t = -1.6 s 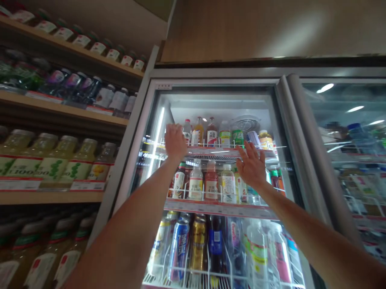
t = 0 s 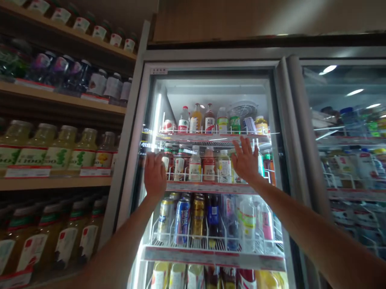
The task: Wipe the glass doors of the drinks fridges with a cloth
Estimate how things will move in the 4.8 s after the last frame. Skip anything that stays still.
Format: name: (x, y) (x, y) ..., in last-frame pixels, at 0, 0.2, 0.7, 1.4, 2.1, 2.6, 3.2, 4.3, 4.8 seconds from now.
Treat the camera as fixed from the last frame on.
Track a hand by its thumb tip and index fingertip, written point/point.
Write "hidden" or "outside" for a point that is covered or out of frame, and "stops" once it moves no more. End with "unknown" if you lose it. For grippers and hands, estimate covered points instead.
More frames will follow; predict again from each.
small whitish cloth: (154, 161) (193, 174) (198, 196) (179, 181) (156, 150) (190, 151) (211, 148) hidden hidden
left hand: (171, 166)/(174, 154) (189, 185)/(195, 172) (189, 206)/(200, 195) (180, 193)/(185, 181) (171, 157)/(171, 146) (193, 159)/(194, 145) (171, 148)/(166, 135) (186, 164)/(178, 149) (186, 169)/(179, 155)
right hand: (233, 154)/(232, 142) (227, 171)/(226, 157) (228, 175)/(226, 161) (230, 178)/(227, 165) (230, 178)/(226, 165) (230, 177)/(226, 164) (213, 155)/(211, 143) unknown

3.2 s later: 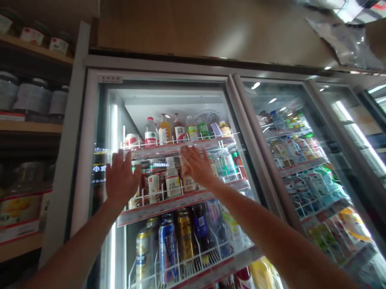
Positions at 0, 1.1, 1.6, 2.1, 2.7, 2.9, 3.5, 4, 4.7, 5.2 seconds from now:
small whitish cloth: (188, 157) hidden hidden (194, 185) (242, 172) (202, 192) (245, 179) (248, 197) (255, 208) (245, 222)
left hand: (141, 167)/(131, 153) (163, 182)/(151, 166) (164, 187)/(152, 173) (164, 193)/(152, 176) (161, 202)/(155, 182) (161, 205)/(154, 185) (166, 216)/(153, 198) (166, 218)/(154, 199) (176, 251)/(168, 232) (176, 253)/(168, 235)

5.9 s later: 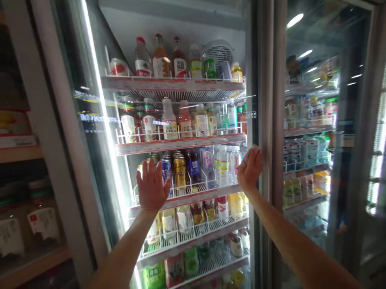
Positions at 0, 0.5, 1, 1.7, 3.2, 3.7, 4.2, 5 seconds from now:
small whitish cloth: (251, 157) (216, 149) (190, 153) (188, 168) hidden hidden hidden hidden
right hand: (235, 166)/(243, 151) (216, 161)/(213, 146) (201, 156)/(191, 144) (194, 180)/(184, 170) unknown

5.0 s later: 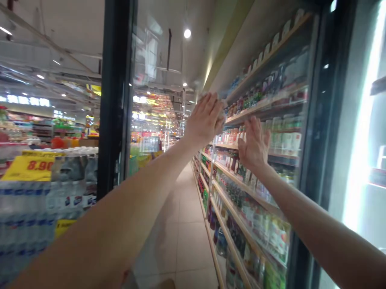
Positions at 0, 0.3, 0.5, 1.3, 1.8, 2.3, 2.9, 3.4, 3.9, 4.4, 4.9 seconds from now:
small whitish cloth: (217, 108) (152, 64) (228, 130) (166, 118) (166, 115) (201, 146) (191, 121) (216, 137) (195, 124) (246, 119) (225, 132)
framed glass fridge door: (214, 153) (210, 146) (216, 150) (217, 158) (220, 160) (221, 161) (221, 160) (220, 160) (210, 155) (208, 153) (209, 152)
left hand: (222, 114)/(220, 100) (182, 83)/(175, 68) (222, 130)/(225, 118) (183, 128)/(178, 113) (181, 130)/(180, 115) (196, 148)/(199, 132) (202, 136)/(201, 120) (215, 142)/(218, 125) (196, 144)/(188, 114) (183, 146)/(175, 126) (183, 146)/(176, 126)
right hand: (236, 137)/(244, 116) (241, 142)/(247, 123) (241, 142)/(246, 124) (233, 144)/(239, 127) (236, 144)/(239, 128) (235, 144)/(239, 128) (236, 144)/(240, 127) (236, 144)/(239, 129) (191, 131)/(190, 116) (240, 130)/(240, 117) (236, 140)/(229, 127)

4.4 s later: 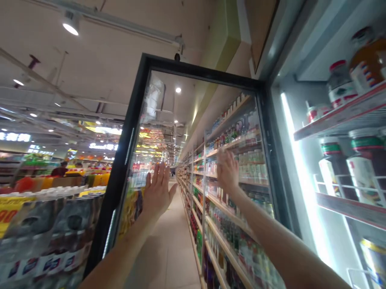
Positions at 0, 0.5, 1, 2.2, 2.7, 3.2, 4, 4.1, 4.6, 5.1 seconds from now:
small whitish cloth: (224, 158) (210, 169) (226, 166) (191, 162) (234, 169) (253, 178) (239, 164) (213, 165) (198, 193) (258, 191)
left hand: (175, 183)/(169, 166) (174, 183)/(169, 166) (174, 183)/(169, 167) (174, 183)/(169, 166) (174, 183)/(169, 167) (176, 201)/(173, 184) stops
right hand: (221, 167)/(219, 156) (219, 175)/(212, 164) (227, 171)/(224, 163) (203, 168)/(193, 160) (232, 178)/(227, 167) (242, 184)/(242, 172) (227, 177)/(227, 164) (214, 177)/(208, 165) (207, 196)/(196, 188) (244, 200)/(245, 186)

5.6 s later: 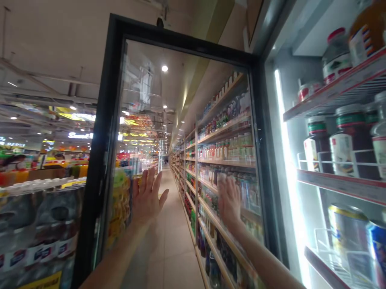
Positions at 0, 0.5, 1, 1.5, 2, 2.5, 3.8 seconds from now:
small whitish cloth: (225, 182) (195, 179) (191, 180) (144, 134) (162, 140) (192, 175) (142, 209)
framed glass fridge door: (184, 173) (186, 176) (188, 175) (195, 175) (195, 175) (198, 177) (199, 175)
left hand: (166, 188)/(162, 171) (166, 189)/(162, 172) (186, 190)/(185, 173) (164, 141)/(156, 128) (181, 151)/(178, 137) (185, 179)/(187, 165) (158, 227)/(160, 210)
right hand: (226, 195)/(223, 181) (202, 187)/(194, 174) (200, 187)/(200, 169) (221, 183)/(223, 168) stops

